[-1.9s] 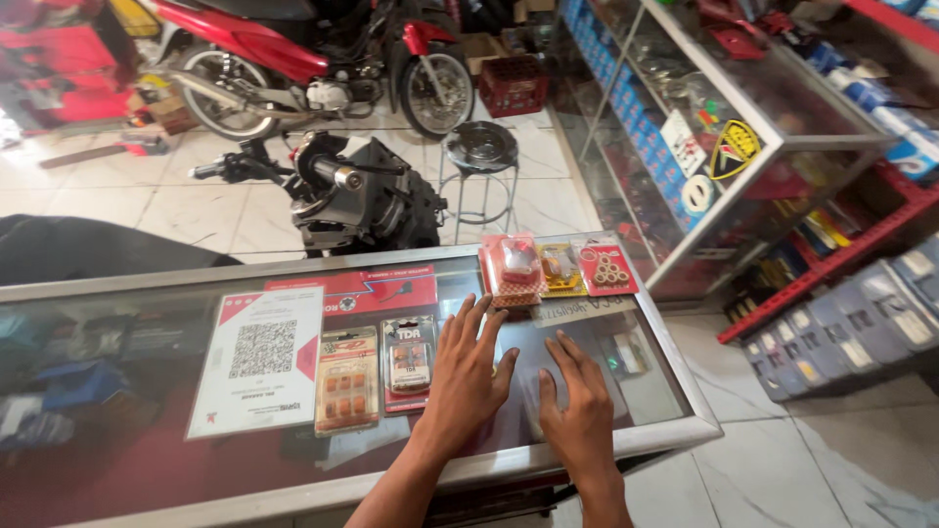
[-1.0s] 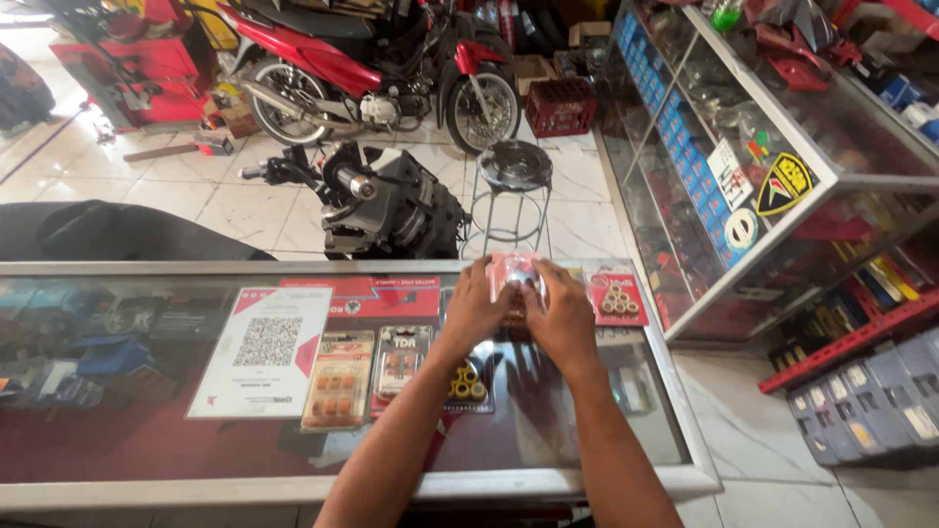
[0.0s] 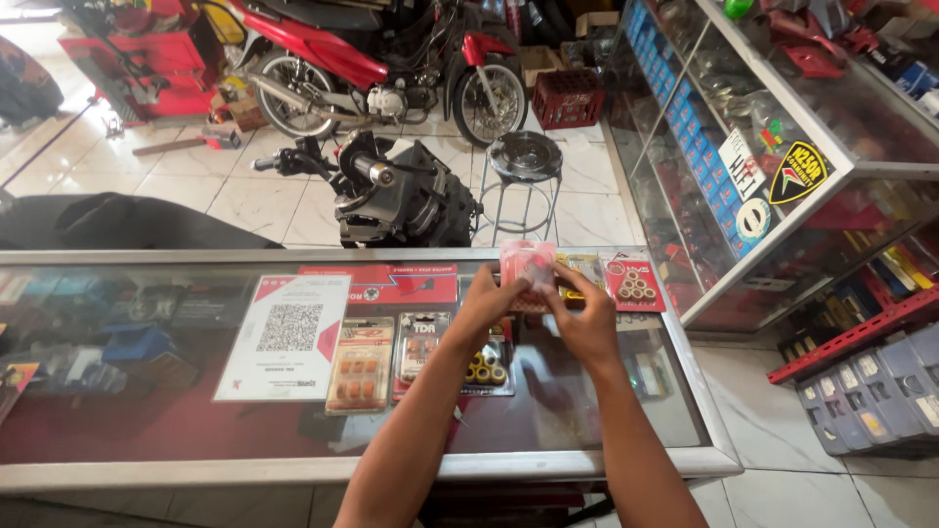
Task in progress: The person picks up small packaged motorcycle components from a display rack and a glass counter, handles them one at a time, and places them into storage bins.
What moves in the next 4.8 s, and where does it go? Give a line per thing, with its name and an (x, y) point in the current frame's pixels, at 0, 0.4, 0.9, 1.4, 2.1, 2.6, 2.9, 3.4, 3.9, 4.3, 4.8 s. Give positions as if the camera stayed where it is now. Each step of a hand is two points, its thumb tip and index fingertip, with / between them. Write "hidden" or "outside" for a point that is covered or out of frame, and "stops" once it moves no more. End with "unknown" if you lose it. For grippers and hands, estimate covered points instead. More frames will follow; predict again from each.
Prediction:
orange blister pack with red part: (528, 274) (569, 334) (570, 427) outside outside outside outside hidden hidden hidden hidden
left hand: (529, 275)/(515, 269) (560, 364)/(546, 313) (551, 488)/(548, 377) outside/(610, 454) outside outside outside outside unknown
right hand: (545, 288)/(555, 264) (570, 342)/(583, 306) (569, 425)/(607, 374) outside/(672, 503) outside outside outside outside unknown

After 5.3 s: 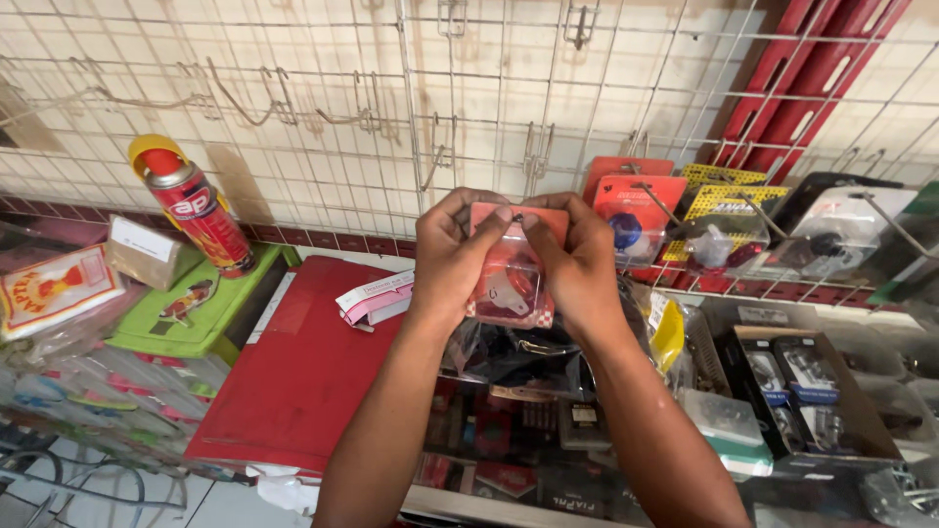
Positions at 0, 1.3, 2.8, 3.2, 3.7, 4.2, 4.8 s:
orange blister pack with red part: (515, 265) (543, 186) (454, 216) (454, 216) (454, 216) hidden hidden
left hand: (507, 212)/(506, 207) (543, 153)/(514, 144) (418, 415)/(403, 385) (402, 523)/(377, 488) outside outside outside
right hand: (530, 222)/(525, 214) (532, 232)/(547, 170) (446, 443)/(435, 396) (426, 524)/(402, 483) outside outside outside

